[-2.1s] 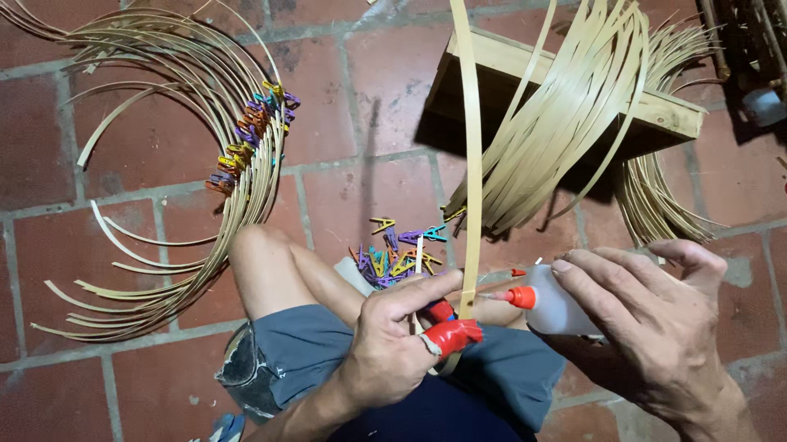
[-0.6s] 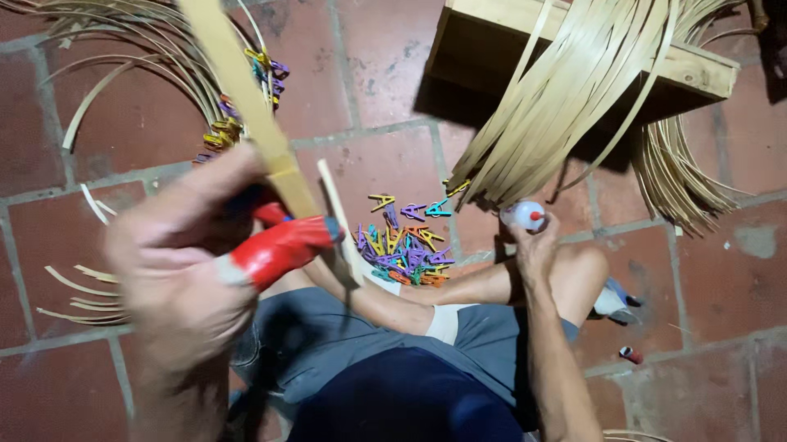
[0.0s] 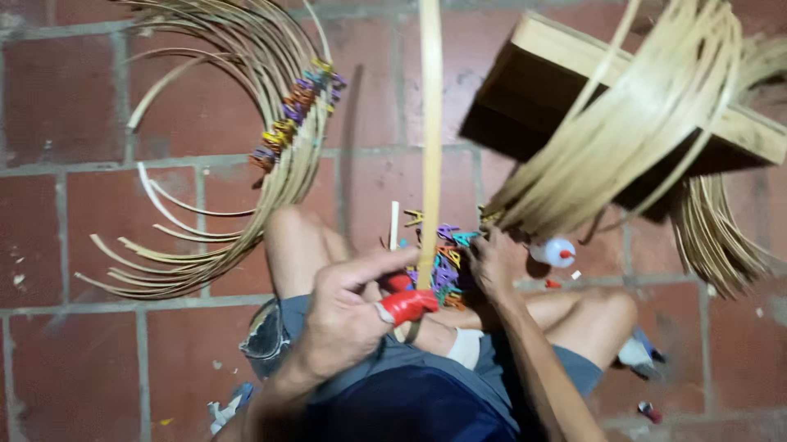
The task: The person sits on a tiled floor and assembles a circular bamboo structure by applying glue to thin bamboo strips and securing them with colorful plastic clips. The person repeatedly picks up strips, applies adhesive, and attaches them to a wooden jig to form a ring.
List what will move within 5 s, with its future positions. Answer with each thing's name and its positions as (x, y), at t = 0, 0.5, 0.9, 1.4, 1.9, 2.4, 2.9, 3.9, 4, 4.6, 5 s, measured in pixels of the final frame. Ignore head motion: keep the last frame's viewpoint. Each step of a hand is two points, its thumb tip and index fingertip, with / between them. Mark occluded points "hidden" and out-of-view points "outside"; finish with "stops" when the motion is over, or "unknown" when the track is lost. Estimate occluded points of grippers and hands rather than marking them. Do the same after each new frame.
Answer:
curved bamboo strip: (430, 196) (477, 192) (467, 196) (453, 197) (480, 195) (505, 181) (171, 178) hidden hidden hidden hidden
teal plastic clip: hidden (475, 303) (466, 302) (468, 299) (472, 308) (380, 281) (248, 243) hidden hidden hidden hidden
purple plastic clip: hidden hidden hidden hidden (511, 195) (399, 316) (90, 246) (283, 176) stops
curved bamboo strip: (603, 68) (603, 68) (603, 68) (603, 68) (603, 68) (603, 68) (603, 68) (603, 68) (603, 68) (766, 51) (748, 56)
left hand: (418, 302)/(420, 255) (444, 334)/(445, 284) (433, 334)/(437, 282) (431, 336)/(432, 285) (431, 338)/(435, 302) (427, 347)/(436, 331) (201, 276)/(221, 236) (241, 187)/(239, 174) (313, 176)/(315, 154) (561, 144)/(556, 139) (568, 136)/(564, 135)
right hand: (467, 246)/(473, 241) (502, 324)/(485, 284) (501, 326)/(480, 278) (451, 222)/(458, 233) (518, 204)/(518, 181) (440, 321)/(380, 301) (563, 222)/(570, 171) (527, 284)/(520, 277) (523, 284)/(516, 276) (529, 281)/(523, 271) (533, 220)/(526, 211)

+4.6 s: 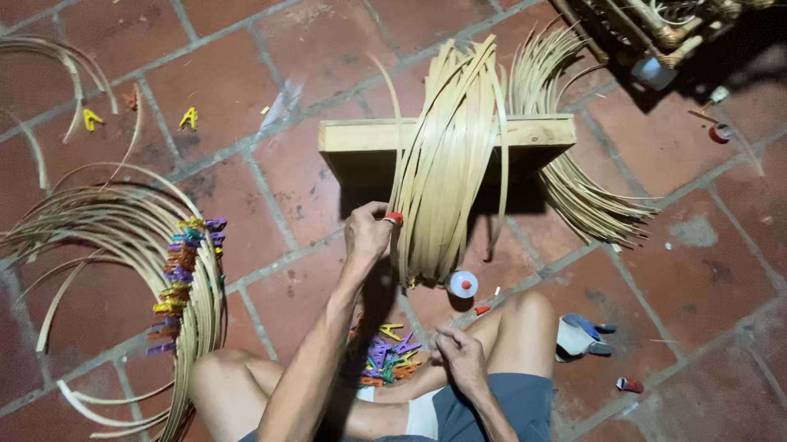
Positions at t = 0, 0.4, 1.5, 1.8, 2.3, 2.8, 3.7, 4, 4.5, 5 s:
curved bamboo strip: hidden hidden hidden (396, 158) (394, 167) (404, 155) (306, 291) (237, 291) (203, 302) (217, 288)
curved bamboo strip: (398, 147) (387, 155) (385, 158) (374, 173) (367, 162) (322, 170) stops
left hand: (393, 217)/(391, 213) (395, 209)/(393, 208) (393, 205)/(396, 201) (391, 198)/(395, 195) (386, 196)/(390, 190) (357, 180)/(356, 167) (216, 412)/(212, 377) (221, 420)/(217, 385) (217, 422)/(216, 387) (236, 416)/(227, 388)
right hand: (441, 338)/(436, 330) (405, 288)/(399, 280) (405, 225)/(421, 218) (405, 225)/(411, 225) (400, 223)/(404, 222) (403, 248)/(404, 238) (301, 211)/(305, 209) (223, 182)/(234, 188) (169, 210)/(180, 212) (219, 399)/(214, 348)

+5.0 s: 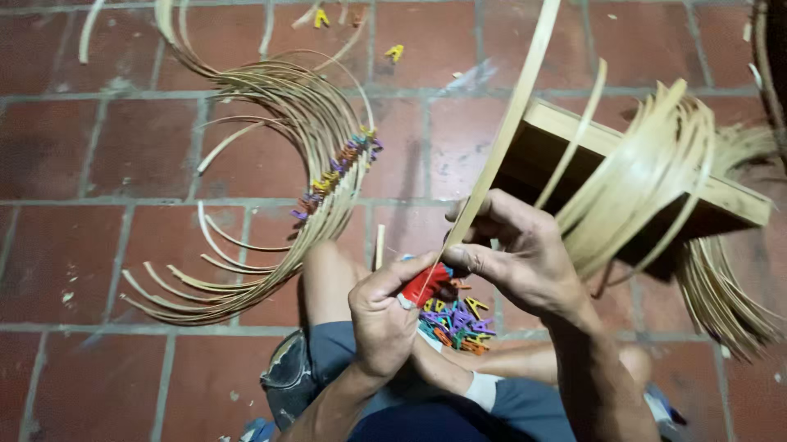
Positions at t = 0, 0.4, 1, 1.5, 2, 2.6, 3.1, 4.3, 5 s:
white glue bottle with red nozzle: (563, 305) (563, 305) (563, 305) (563, 305) (563, 305) (563, 305) (569, 304) (543, 274) (560, 240)
curved bamboo strip: (489, 172) (479, 197) (447, 210) (424, 207) (412, 199) (425, 204) (429, 209) (467, 217) (466, 220)
left hand: (432, 285)/(439, 258) (462, 306)/(457, 260) (447, 311)/(441, 264) (446, 304)/(436, 263) (450, 315)/(450, 285) (446, 320)/(449, 290) (440, 319)/(437, 275) (467, 343)/(460, 293) (462, 342)/(456, 298)
right hand: (453, 258)/(453, 220) (479, 270)/(463, 218) (545, 281)/(549, 268) (495, 341)/(500, 330) (457, 327)/(469, 317) (453, 334)/(467, 326) (547, 298)/(578, 301) (548, 353)/(542, 281) (574, 359)/(552, 287)

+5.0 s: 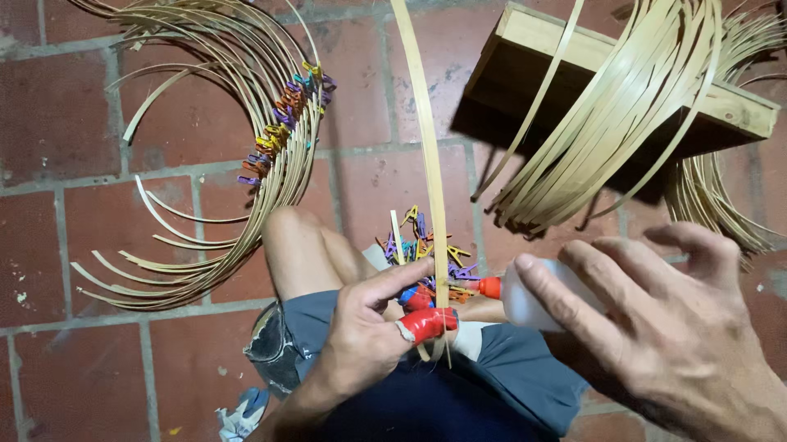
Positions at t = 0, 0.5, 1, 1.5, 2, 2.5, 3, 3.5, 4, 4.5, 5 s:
white glue bottle with red nozzle: (539, 295) (574, 248) (568, 242) stops
curved bamboo strip: (434, 178) (404, 176) (395, 181) (454, 180) (500, 184) (441, 182) (452, 156) (486, 180) (541, 166) (551, 183) (454, 268)
yellow plastic clip: hidden hidden hidden (480, 244) (475, 331) (460, 296) (439, 294) (450, 318) (436, 346) (434, 354) (428, 342)
purple plastic clip: hidden hidden hidden hidden hidden hidden hidden (523, 222) (391, 293) (393, 299) (398, 283)
left hand: (438, 323)/(430, 269) (414, 311)/(410, 259) (401, 301)/(399, 254) (433, 333)/(436, 287) (442, 352)/(455, 309) (407, 324)/(419, 275) (395, 314)/(408, 274) (409, 341)/(411, 316) (402, 360)/(401, 335) (384, 352)/(387, 307) (378, 342)/(393, 328)
right hand: (561, 335)/(536, 262) (561, 243)/(592, 238) (499, 259)/(507, 252) (492, 252)/(484, 234) (498, 338)/(473, 309) (474, 209)/(472, 201) (430, 218)/(431, 214) (515, 271)/(511, 215) (361, 329)/(358, 308) (368, 317)/(358, 299) (426, 248)/(389, 209)

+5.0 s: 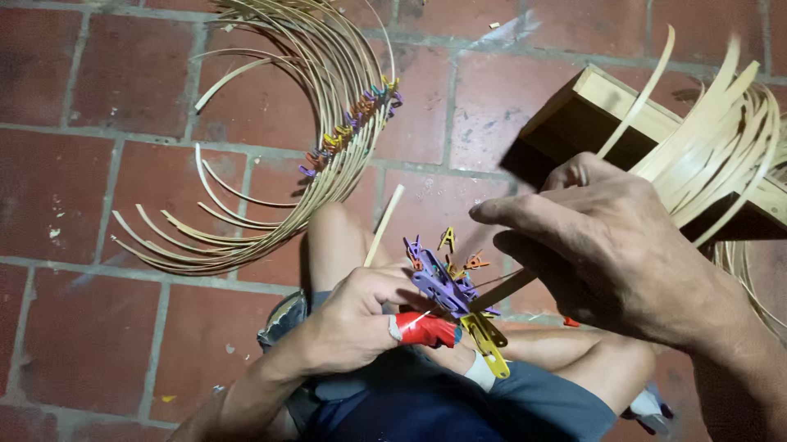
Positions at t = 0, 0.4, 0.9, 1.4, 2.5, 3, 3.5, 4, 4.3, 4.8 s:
curved bamboo strip: (523, 277) (100, 38) (304, 192) hidden hidden hidden hidden hidden hidden hidden
yellow plastic clip: (486, 344) (202, 125) hidden hidden hidden hidden hidden hidden hidden hidden
purple plastic clip: (443, 287) outside (251, 151) (321, 170) stops
curved bamboo strip: (627, 120) (627, 120) (627, 120) (627, 120) (627, 120) (630, 136) (625, 118) (398, 200) (428, 161) (586, 186)
left hand: (436, 335)/(451, 325) (172, 178)/(142, 152) (277, 198)/(278, 187) (265, 189)/(262, 176) (473, 279)/(527, 255) (463, 250)/(479, 246) (446, 252)/(460, 255) (436, 45)/(456, 51) outside (467, 270)/(483, 223)
right hand: (505, 253)/(477, 210) (606, 215)/(611, 195) (525, 287)/(523, 281) (552, 191)/(556, 189) (552, 326)/(552, 307) (572, 236)/(571, 228) (553, 220)/(552, 215) (485, 333)/(486, 322) (514, 313)/(510, 303) (654, 110)/(621, 125)

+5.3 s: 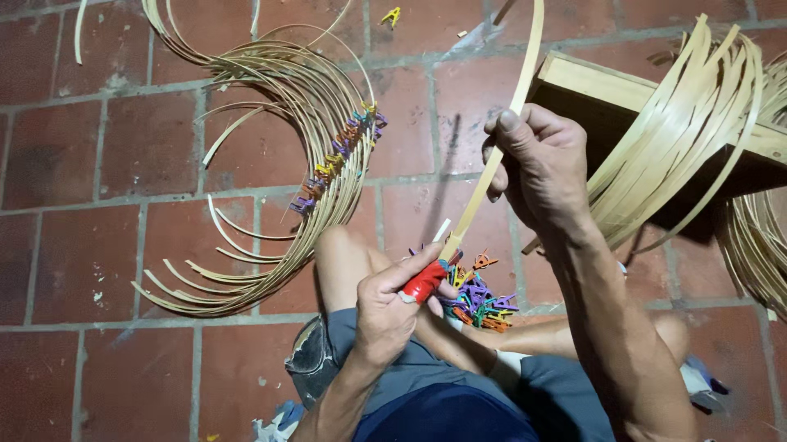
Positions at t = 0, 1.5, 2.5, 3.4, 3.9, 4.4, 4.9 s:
white glue bottle with red nozzle: hidden (597, 273) (555, 282) (551, 275) (590, 270) (570, 268) (564, 264)
curved bamboo strip: (488, 174) (465, 163) (498, 171) (490, 171) (492, 170) (505, 174) (508, 175)
left hand: (432, 285)/(437, 246) (440, 309)/(435, 265) (490, 326)/(487, 278) (491, 328)/(488, 280) (487, 327)/(481, 281) (490, 324)/(484, 277) (501, 328)/(494, 278)
right hand: (509, 116)/(493, 132) (568, 270)/(620, 275) (557, 336)/(570, 265) (571, 342)/(560, 258) (572, 291)/(606, 254) (550, 323)/(577, 256) (565, 313)/(565, 252)

